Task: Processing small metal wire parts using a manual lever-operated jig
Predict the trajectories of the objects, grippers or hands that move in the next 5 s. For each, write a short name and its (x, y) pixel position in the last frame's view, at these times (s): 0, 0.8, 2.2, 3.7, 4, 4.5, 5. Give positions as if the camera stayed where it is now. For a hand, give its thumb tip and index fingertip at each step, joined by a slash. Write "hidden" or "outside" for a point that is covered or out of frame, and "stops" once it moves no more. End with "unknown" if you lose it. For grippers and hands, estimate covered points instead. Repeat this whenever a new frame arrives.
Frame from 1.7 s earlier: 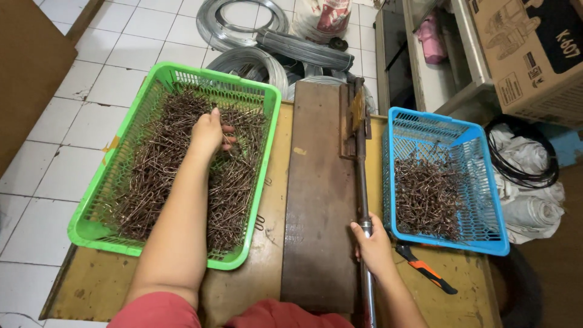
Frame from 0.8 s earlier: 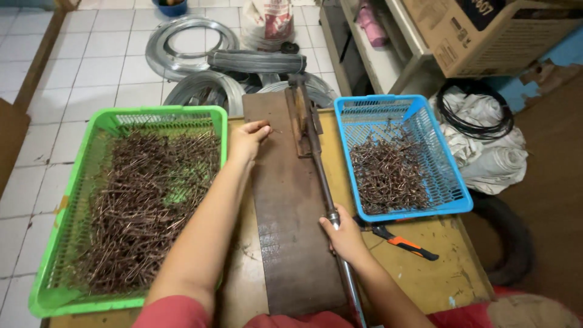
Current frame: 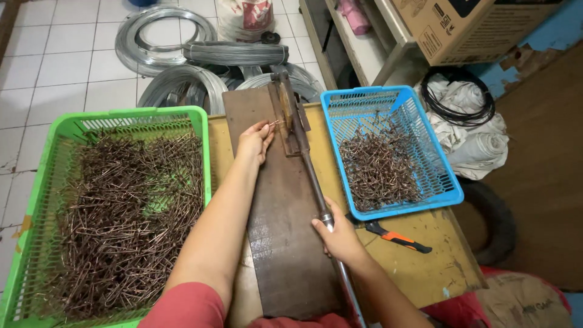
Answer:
small bent copper-colored wire: (276, 123) (271, 124) (286, 126) stops
left hand: (269, 124)/(266, 120) (262, 123)/(262, 118) (279, 129)/(275, 124) (280, 127)/(283, 124) stops
right hand: (313, 221)/(321, 199) (324, 225)/(330, 198) (324, 225)/(330, 193) (326, 225)/(332, 195) (323, 225)/(331, 196) stops

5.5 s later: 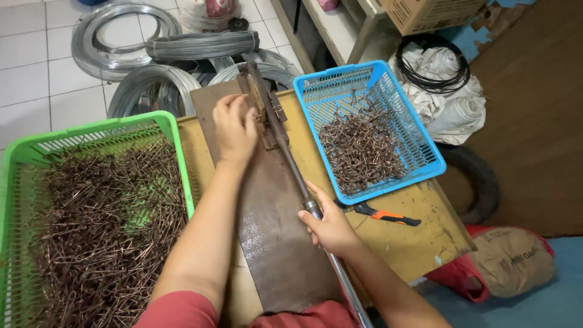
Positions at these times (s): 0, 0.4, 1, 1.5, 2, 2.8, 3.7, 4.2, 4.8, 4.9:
long metal jig lever: (312, 206) (312, 204) (306, 199) (305, 198) (308, 201) (311, 210) (324, 194) (313, 209) stops
small bent copper-colored wire: (262, 114) (262, 114) (262, 114) (262, 114) (262, 114) (264, 114) (278, 156) (274, 144) (290, 144) hidden
left hand: (251, 109)/(245, 98) (349, 179)/(345, 153) (343, 185)/(348, 155) (344, 184)/(348, 153) (344, 183)/(349, 152) (257, 117)/(259, 114) (274, 158)/(279, 154) (272, 131)/(270, 137) (294, 146)/(291, 135) (316, 177)/(320, 162)
right hand: (302, 213)/(306, 182) (301, 212)/(307, 199) (302, 210)/(312, 219) (302, 217)/(312, 222) (309, 214)/(317, 224) (300, 221)/(302, 179) (319, 211)/(314, 168) (306, 220)/(305, 184) stops

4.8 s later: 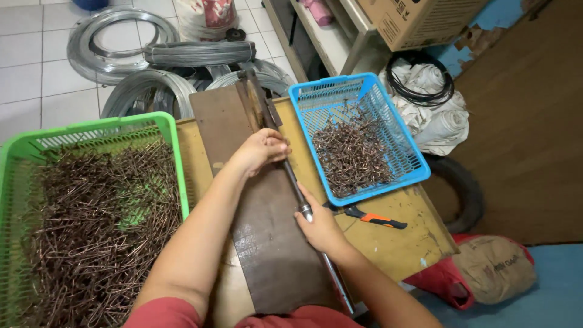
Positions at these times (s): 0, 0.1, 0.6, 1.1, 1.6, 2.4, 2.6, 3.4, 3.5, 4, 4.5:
long metal jig lever: (305, 209) (304, 209) (304, 210) (305, 207) (308, 204) (310, 205) (311, 205) (312, 187) (312, 184) (314, 187) (310, 189)
small bent copper-colored wire: hidden hidden hidden hidden hidden hidden hidden (239, 129) (242, 129) (248, 125) (257, 123)
left hand: (289, 148)/(285, 138) (309, 178)/(313, 164) (328, 177)/(326, 162) (159, 168)/(151, 159) (167, 190)/(166, 183) (146, 172)/(135, 158) (151, 169)/(144, 157) (233, 131)/(228, 127) (236, 132)/(232, 128) (238, 127)/(235, 125) (249, 123)/(245, 121)
right hand: (296, 216)/(297, 183) (296, 217)/(298, 187) (294, 215)/(296, 198) (295, 212)/(298, 179) (297, 212)/(300, 177) (298, 212)/(302, 177) (299, 212)/(303, 177) (306, 202)/(306, 164) (307, 198)/(305, 162) (309, 200)/(305, 163) (305, 202)/(302, 165)

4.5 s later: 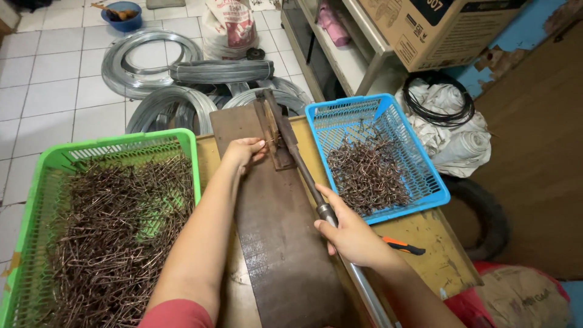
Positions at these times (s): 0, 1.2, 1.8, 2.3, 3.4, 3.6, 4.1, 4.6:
long metal jig lever: (325, 211) (325, 223) (321, 225) (321, 224) (321, 225) (319, 225) (317, 222) (317, 219)
left hand: (266, 141)/(262, 138) (269, 142)/(270, 136) (272, 142)/(273, 135) (272, 141)/(272, 134) (359, 217)/(367, 188) stops
right hand: (320, 225)/(318, 186) (317, 234)/(317, 198) (312, 234)/(314, 199) (313, 233)/(314, 199) (302, 229)/(314, 221) (308, 233)/(313, 219) (313, 233)/(315, 222) (316, 234)/(314, 216)

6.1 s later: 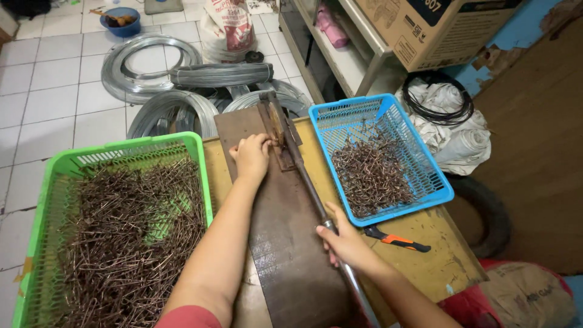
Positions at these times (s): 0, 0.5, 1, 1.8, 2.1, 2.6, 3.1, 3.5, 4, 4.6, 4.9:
long metal jig lever: (329, 226) (334, 201) (328, 226) (324, 225) (321, 224) (324, 224) stops
small bent copper-colored wire: (278, 141) (294, 168) (283, 153) hidden hidden hidden hidden hidden hidden hidden hidden
small bent copper-colored wire: hidden hidden hidden hidden hidden hidden hidden hidden (184, 222) (179, 214) (178, 210)
left hand: (268, 141)/(271, 141) (285, 164)/(287, 161) (278, 145)/(278, 145) (341, 195)/(338, 195) (379, 183)/(376, 170) (274, 212)/(278, 202) (197, 241)/(180, 233) (177, 242)/(179, 239) (181, 224)/(179, 231) (173, 214)/(180, 197) (177, 208)/(184, 195)
right hand: (319, 229)/(325, 203) (327, 206)/(331, 179) (317, 232)/(323, 208) (310, 231)/(314, 214) (313, 229)/(318, 216) (314, 229)/(316, 219) (317, 229)/(322, 229) (316, 227)/(319, 225) (317, 226)/(320, 226) (317, 225)/(315, 219) (316, 225)/(315, 219)

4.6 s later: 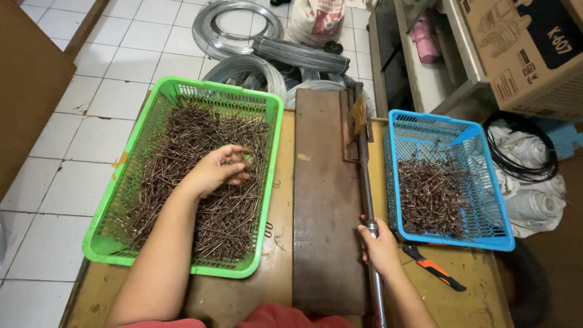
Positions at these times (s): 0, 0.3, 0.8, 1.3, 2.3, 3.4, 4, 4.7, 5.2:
long metal jig lever: (372, 225) (371, 225) (371, 226) (371, 226) (385, 218) (375, 224) stops
small bent copper-colored wire: (244, 167) (244, 163) (312, 149) (337, 122) (348, 134) (354, 136) stops
left hand: (241, 165)/(250, 153) (245, 161)/(253, 152) (317, 157)/(319, 139) (330, 116)/(323, 110) (343, 130)/(339, 126) (342, 135)/(341, 137) (343, 135)/(341, 137) (340, 134)/(340, 135) (343, 132)/(344, 133)
right hand: (361, 226)/(360, 220) (360, 225)/(359, 220) (359, 228)/(363, 220) (359, 228)/(373, 201) (372, 222)/(381, 193) (365, 228)/(374, 201) stops

